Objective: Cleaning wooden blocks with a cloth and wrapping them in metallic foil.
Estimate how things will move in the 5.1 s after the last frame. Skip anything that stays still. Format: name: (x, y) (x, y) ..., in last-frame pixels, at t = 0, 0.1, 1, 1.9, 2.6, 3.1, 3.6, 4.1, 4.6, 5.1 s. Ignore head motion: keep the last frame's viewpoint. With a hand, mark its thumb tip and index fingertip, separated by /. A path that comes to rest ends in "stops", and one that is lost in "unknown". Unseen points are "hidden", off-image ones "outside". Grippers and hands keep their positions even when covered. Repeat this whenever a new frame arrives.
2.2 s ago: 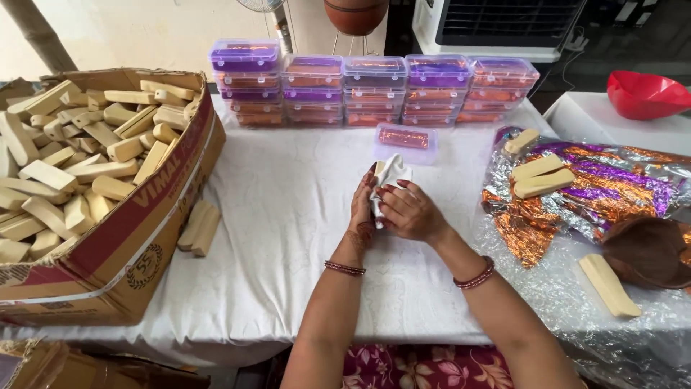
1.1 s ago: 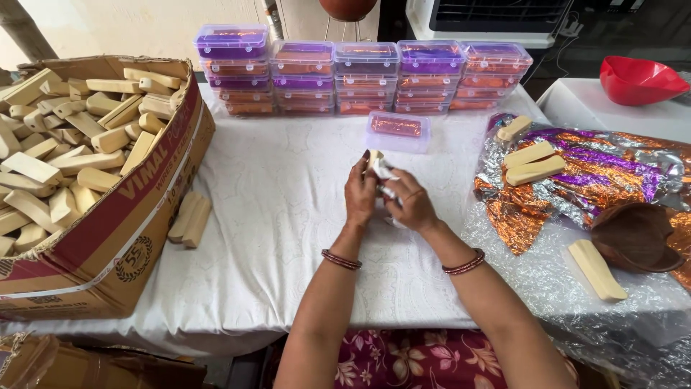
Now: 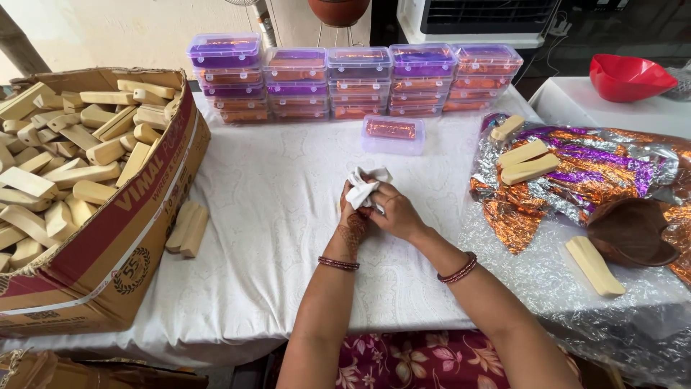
white cloth: (365, 186) (371, 185) (370, 184) (393, 177) (394, 165) (400, 168) (394, 168) (404, 163) (407, 164) (402, 172)
pale wooden block: hidden hidden hidden (368, 198) (365, 190) (367, 188) (370, 187) (371, 194) (383, 199) (373, 211)
pale wooden block: hidden hidden (334, 203) (334, 203) (334, 203) (334, 203) (334, 203) (334, 203) (334, 203) (360, 183)
left hand: (352, 176)/(369, 174) (352, 174)/(369, 174) (342, 172)/(370, 180) (347, 177)/(366, 177) (358, 186)/(365, 184) (353, 179)/(368, 173) (372, 187)/(372, 174) (365, 187)/(370, 178) (377, 193)/(381, 183) (359, 188)/(352, 176)
right hand: (365, 207)/(369, 185) (373, 204)/(373, 193) (377, 198)/(370, 192) (389, 197)/(385, 197) (389, 185)/(392, 180) (384, 188)/(388, 182) (387, 186)/(392, 178) (386, 186)/(391, 182) (391, 181)/(397, 176) (387, 192)/(392, 185)

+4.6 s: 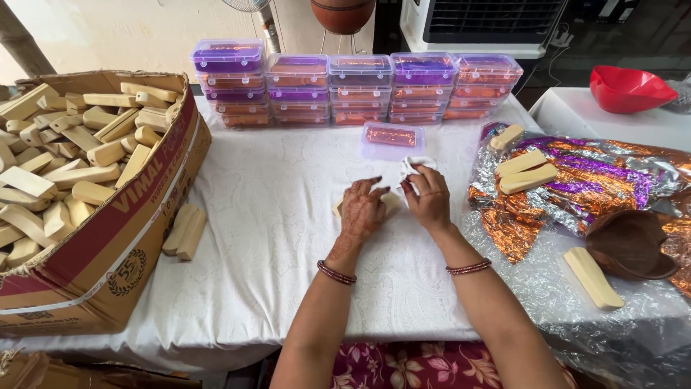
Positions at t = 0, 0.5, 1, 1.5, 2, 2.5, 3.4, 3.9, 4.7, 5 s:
white cloth: (412, 170) (407, 177) (413, 166) (417, 166) (409, 169) (421, 175) (402, 177) (408, 179) (377, 188) (419, 176)
pale wooden block: (389, 202) (379, 214) (379, 214) (379, 214) (379, 214) (379, 214) (385, 211) (385, 208) stops
pale wooden block: (340, 205) (365, 188) (384, 201) (380, 201) (378, 199) (366, 181) (381, 203) (384, 200) stops
left hand: (382, 198)/(386, 188) (364, 193)/(357, 180) (375, 187)/(383, 185) (355, 175)/(387, 182) (355, 176)/(387, 181) (364, 183)/(366, 174) (381, 220)/(370, 168) (382, 218)/(360, 163) (381, 212)/(362, 162) (383, 219)/(361, 162)
right hand: (396, 186)/(402, 181) (391, 197)/(397, 190) (391, 188)/(396, 184) (394, 188)/(396, 179) (389, 192)/(392, 183) (409, 178)/(411, 174) (392, 191)/(396, 182) (396, 193)/(398, 184) (377, 203)/(377, 195) (402, 194)/(404, 185)

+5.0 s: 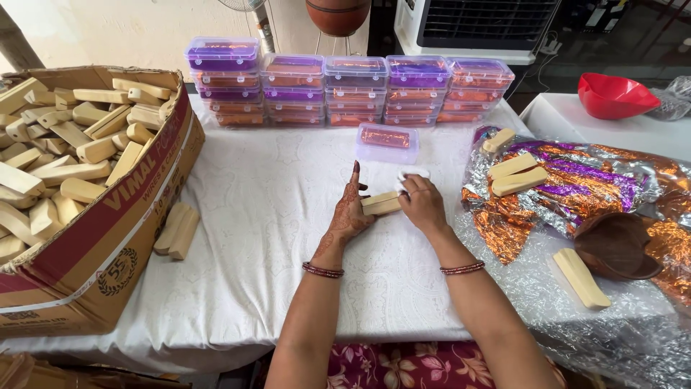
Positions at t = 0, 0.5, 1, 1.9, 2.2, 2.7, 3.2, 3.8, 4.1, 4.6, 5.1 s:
white cloth: (410, 176) (405, 178) (393, 191) (381, 181) (393, 180) (368, 201) (390, 184) (400, 185) (397, 190) (349, 204) (377, 179)
pale wooden block: (383, 206) (382, 207) (384, 208) (382, 207) (381, 206) (355, 189) (372, 204) (387, 192) (378, 207) (349, 175) (356, 183)
pale wooden block: (380, 199) (379, 200) hidden hidden hidden (350, 186) (366, 200) (380, 188) (377, 191) (339, 174) (346, 179)
left hand: (374, 218)/(353, 161) (374, 218)/(357, 163) (385, 220)/(383, 184) (366, 187)/(377, 189) (388, 209)/(376, 176) (356, 181)/(339, 169) (362, 190)/(370, 180) (388, 199)/(386, 180) (379, 200)/(379, 184) (334, 182)/(335, 165) (360, 189)/(372, 183)
right hand: (393, 194)/(395, 185) (389, 196)/(388, 185) (392, 191)/(393, 180) (366, 204)/(364, 188) (394, 184)/(395, 171) (369, 199)/(371, 194) (391, 185)/(382, 171) (408, 175)/(399, 169) (408, 176)/(401, 170) (362, 214)/(354, 213) (367, 201)/(363, 198)

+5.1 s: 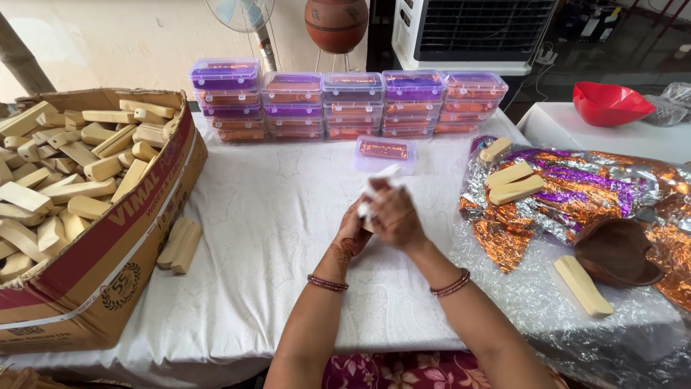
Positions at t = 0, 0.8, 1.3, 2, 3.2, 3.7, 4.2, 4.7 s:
white cloth: (376, 189) (388, 211) (402, 199) (388, 196) (385, 190) (389, 204) (388, 221) (395, 218)
pale wooden block: (355, 193) (365, 205) (382, 215) (377, 215) (372, 223) (376, 200) (373, 220) (379, 220)
pale wooden block: (347, 191) (358, 199) (376, 211) (371, 212) (367, 220) (371, 198) (370, 215) (375, 214)
left hand: (361, 200)/(373, 194) (377, 215)/(348, 176) (367, 205)/(375, 193) (367, 205)/(373, 194) (366, 204)/(377, 193) (364, 205)/(366, 189) (374, 233)/(352, 188) (375, 235)/(357, 182)
right hand: (367, 211)/(363, 208) (386, 202)/(387, 194) (388, 200)/(385, 185) (388, 194)/(388, 186) (380, 200)/(382, 177) (385, 203)/(378, 184) (387, 208)/(388, 188) (394, 207)/(391, 191)

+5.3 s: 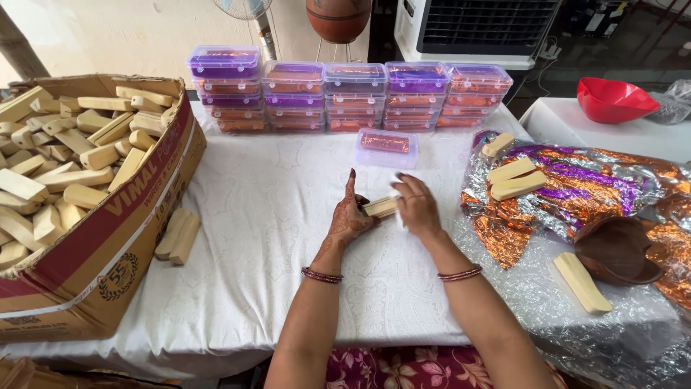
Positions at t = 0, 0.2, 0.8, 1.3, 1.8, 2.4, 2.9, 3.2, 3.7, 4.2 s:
white cloth: (399, 205) (370, 212) (387, 224) (383, 221) (379, 220) (393, 211) (394, 211) (373, 204) (379, 214) (381, 209)
left hand: (377, 225)/(347, 173) (373, 214)/(348, 174) (378, 221)/(344, 171) (375, 220)/(350, 170) (376, 218)/(353, 169) (376, 222)/(351, 171) (376, 223)/(351, 171) (377, 221)/(353, 170) (374, 219)/(374, 169) (376, 220)/(365, 169)
right hand: (397, 195)/(392, 189) (368, 209)/(364, 197) (380, 209)/(379, 201) (379, 208)/(377, 202) (376, 209)/(374, 202) (393, 204)/(392, 197) (394, 206)/(394, 199) (381, 201)/(380, 191) (389, 198)/(388, 188) (388, 197)/(387, 186)

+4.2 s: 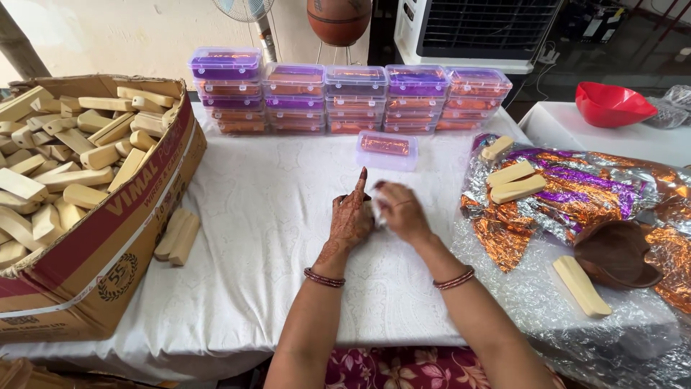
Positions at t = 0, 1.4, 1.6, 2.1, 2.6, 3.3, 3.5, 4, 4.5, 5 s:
white cloth: (378, 210) (375, 188) (407, 166) (399, 170) (361, 200) (361, 200) (391, 188) (384, 188) (386, 190) (413, 178)
pale wooden block: hidden (380, 176) (384, 200) (383, 203) (364, 178) (378, 183) (376, 210) (374, 216) (380, 219) (391, 210)
pale wooden block: hidden (373, 173) (379, 196) (378, 199) (356, 177) (371, 180) (370, 206) (368, 213) (375, 216) (384, 206)
left hand: (373, 220)/(362, 169) (353, 190)/(366, 186) (369, 194)/(376, 189) (369, 194)/(378, 187) (347, 190)/(355, 179) (352, 193)/(370, 192) (363, 204)/(372, 196) (359, 203)/(370, 198) (369, 202)/(381, 200) (374, 204)/(383, 194)
right hand: (385, 197)/(384, 186) (367, 204)/(363, 187) (395, 181)/(392, 169) (387, 192)/(385, 179) (371, 210)/(364, 191) (356, 223)/(350, 204) (383, 193)/(386, 176) (372, 205)/(375, 183) (380, 200)/(382, 179) (412, 179)/(408, 163)

